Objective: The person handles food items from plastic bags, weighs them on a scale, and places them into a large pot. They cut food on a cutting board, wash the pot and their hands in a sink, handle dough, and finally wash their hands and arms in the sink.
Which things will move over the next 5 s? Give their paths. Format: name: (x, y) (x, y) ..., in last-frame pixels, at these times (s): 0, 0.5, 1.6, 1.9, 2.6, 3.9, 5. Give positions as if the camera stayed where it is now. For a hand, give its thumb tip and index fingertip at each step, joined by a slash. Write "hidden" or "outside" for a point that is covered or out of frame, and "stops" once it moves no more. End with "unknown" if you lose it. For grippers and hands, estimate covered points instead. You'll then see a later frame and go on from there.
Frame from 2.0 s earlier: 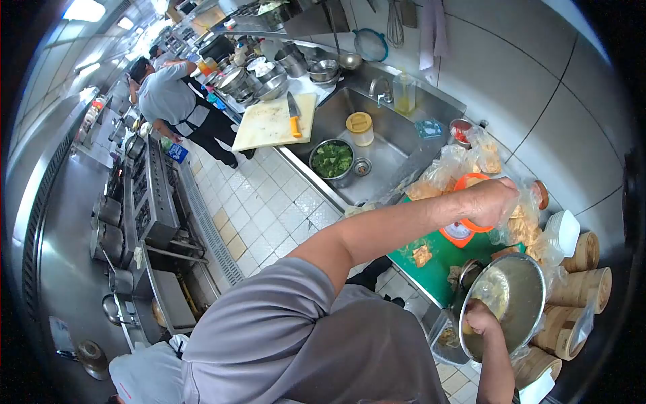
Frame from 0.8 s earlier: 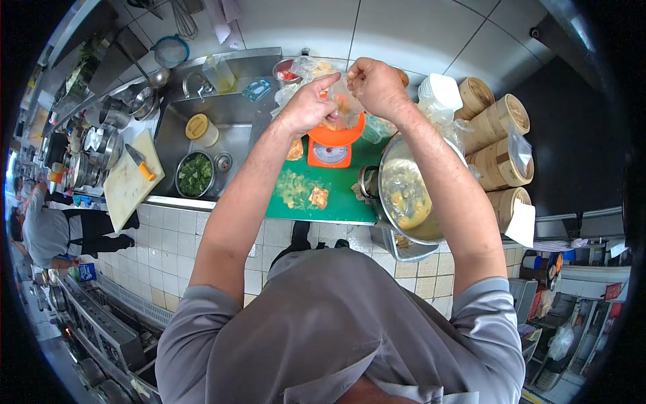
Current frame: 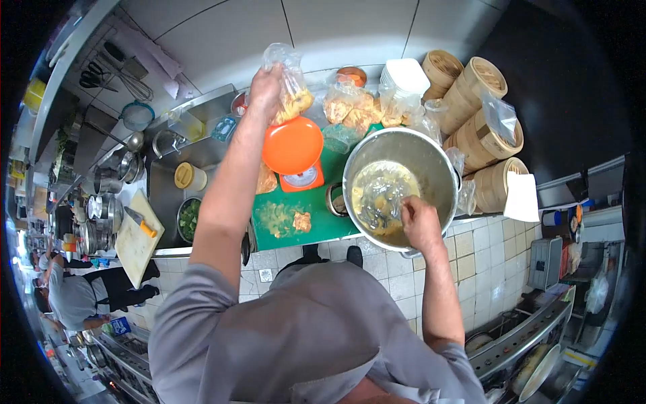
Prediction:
black-handled knife: hidden hidden hidden hidden (244, 224) (265, 257) (280, 265)
pale orange meat piece: (302, 221) (302, 221) (302, 221) (302, 221) (302, 221) (278, 231) (278, 231)
left hand: (282, 67)/(290, 68) (261, 92)/(254, 81) (233, 118)/(250, 112) (225, 129)/(244, 126) (249, 245)/(242, 239) (278, 286)/(279, 293) (284, 296)/(284, 301)
right hand: (406, 209)/(405, 203) (413, 207)/(411, 203) (410, 212)/(409, 207) (412, 215)/(409, 210) (318, 218)/(311, 210) (287, 233)/(282, 226) (283, 233)/(284, 232)

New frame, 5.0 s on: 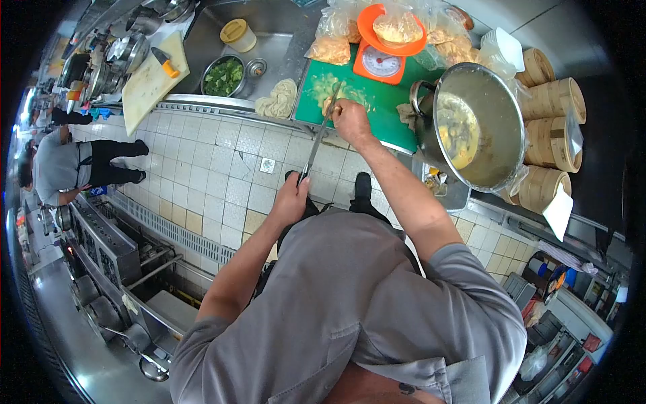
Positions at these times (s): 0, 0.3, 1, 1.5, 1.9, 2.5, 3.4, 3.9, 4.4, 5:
black-handled knife: (319, 139) (324, 133) (325, 129) (279, 86) (296, 59) hidden hidden hidden (292, 83) (292, 83)
small meat slice: hidden hidden (355, 103) (361, 96) outside hidden hidden hidden hidden hidden
clear plastic bag of food: (397, 25) (397, 25) (397, 25) (397, 25) (397, 25) (398, 21) (462, 33) (465, 49) stops
clear plastic bag of food: hidden hidden hidden hidden hidden hidden hidden hidden outside (404, 30)
left hand: (308, 177)/(302, 184) (315, 170)/(308, 177) (316, 168)/(308, 174) (275, 125)/(265, 121) (295, 78)/(286, 67) outside (490, 20)/(487, 20) outside outside outside/(390, 0)
right hand: (336, 108)/(337, 109) (338, 105)/(341, 107) (358, 98)/(359, 99) (371, 90)/(364, 85) outside outside (515, 149)/(514, 147) (497, 128)/(498, 127) (500, 146)/(504, 138) (500, 155)/(503, 147)

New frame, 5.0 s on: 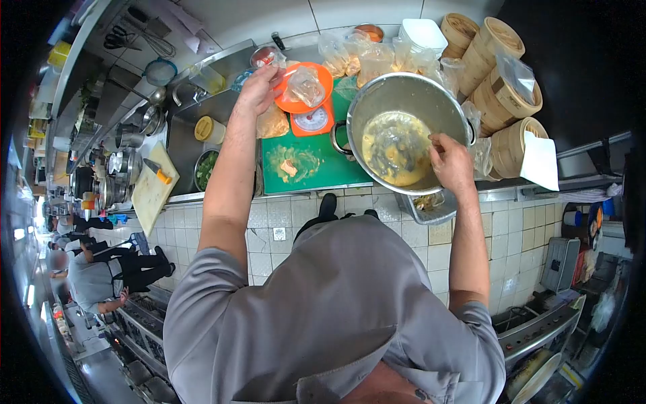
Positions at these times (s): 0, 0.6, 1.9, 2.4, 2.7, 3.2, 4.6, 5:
pale orange meat piece: (288, 169) (288, 169) (288, 169) (288, 169) (288, 169) (288, 169) (310, 140) (285, 64)
clear plastic bag of food: (304, 87) (314, 74) hidden hidden hidden hidden hidden hidden
clear plastic bag of food: hidden hidden (287, 52) (292, 75) (296, 77) (296, 77) (297, 79) (287, 85)
left hand: (276, 65)/(281, 68) (306, 73)/(305, 59) (257, 33)/(267, 32) (260, 59)/(273, 56) (254, 62)/(262, 61) (265, 53)/(258, 48) (279, 68)/(283, 63) (274, 71)/(289, 47)
right hand: (433, 148)/(434, 138) (431, 148)/(434, 140) (432, 142)/(436, 136) (433, 146)/(435, 139) (433, 147)/(436, 141) (300, 152)/(299, 143) (303, 144)/(304, 134) (289, 65)/(287, 53)

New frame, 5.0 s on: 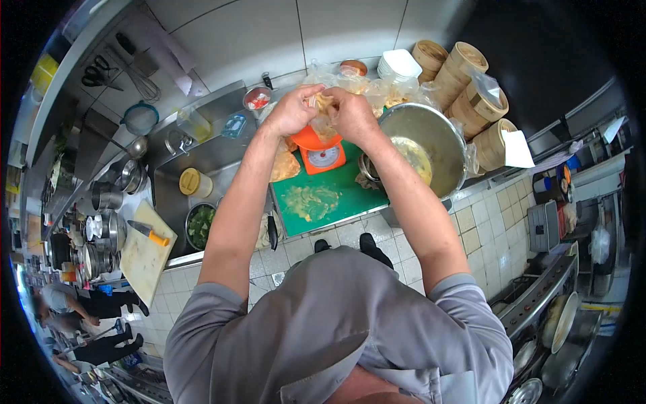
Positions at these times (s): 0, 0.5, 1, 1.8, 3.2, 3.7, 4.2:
clear plastic bag of food: hidden hidden hidden hidden (318, 111) (320, 111) (298, 75)
left hand: (313, 109)/(324, 86) (303, 109)/(312, 87) (317, 96)/(313, 81) (267, 111)/(273, 99) (283, 87)/(284, 85) (309, 104)/(303, 93) (292, 59)/(290, 62)
right hand: (333, 103)/(329, 91) (417, 126)/(417, 120) (437, 168)/(436, 162) (440, 163)/(439, 160) stops

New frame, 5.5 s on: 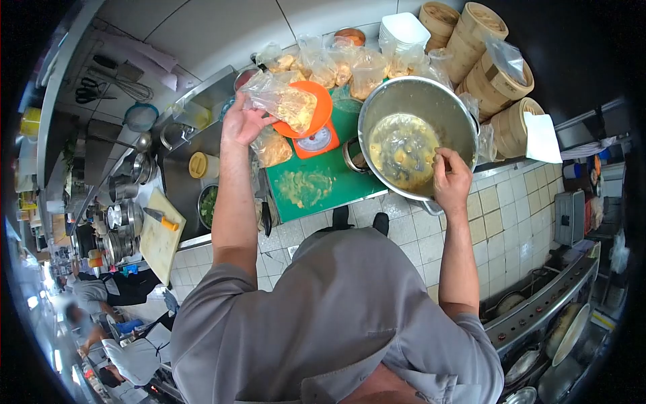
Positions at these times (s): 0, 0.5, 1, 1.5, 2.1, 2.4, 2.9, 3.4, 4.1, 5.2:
large steel pot: (417, 138) (417, 138) (417, 138) (417, 138) (417, 138) (417, 138) (417, 138) (417, 138) (417, 138) (422, 173)
clear plastic bag of food: (290, 104) (301, 110) (304, 109) (355, 91) (355, 91) (355, 91) (355, 91) (355, 91) (355, 91) hidden
clear plastic bag of food: (273, 148) (273, 148) (273, 148) (273, 148) (245, 107) (292, 107) (295, 108) (276, 105) (269, 124) (269, 124)
left hand: (240, 90)/(261, 85) (245, 125)/(246, 121) (269, 105)/(259, 97) (272, 68)/(268, 61) (217, 100)/(221, 93) (268, 85)/(275, 83) (257, 99)/(260, 101) (241, 91)/(251, 90) (258, 186)/(261, 188) (386, 210)/(387, 207)
right hand: (440, 156)/(440, 151) (441, 157)/(440, 152) (441, 157)/(439, 151) (440, 157)/(438, 152) (444, 156)/(443, 150) (444, 156)/(443, 151) (443, 156)/(443, 151) (445, 158)/(444, 153) (468, 149)/(467, 141) (479, 147)/(474, 135)

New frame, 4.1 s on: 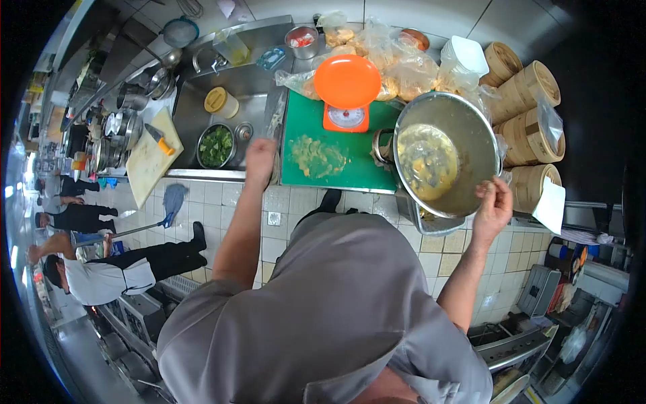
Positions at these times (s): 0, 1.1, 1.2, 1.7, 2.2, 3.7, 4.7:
large steel pot: (446, 155) (439, 191) (439, 190) (301, 182) (199, 164) (251, 120) (252, 115)
left hand: (274, 138)/(276, 141) (396, 208)/(397, 206) (387, 218)/(387, 215) (236, 263)/(239, 248) (148, 201)/(150, 186) (229, 88)/(232, 88) (201, 52)/(206, 48)
right hand: (490, 184)/(492, 177) (506, 186)/(506, 173) (516, 180)/(517, 165) (387, 162)/(394, 130) (235, 182)/(243, 152) (227, 144)/(228, 145) (247, 101)/(253, 102)

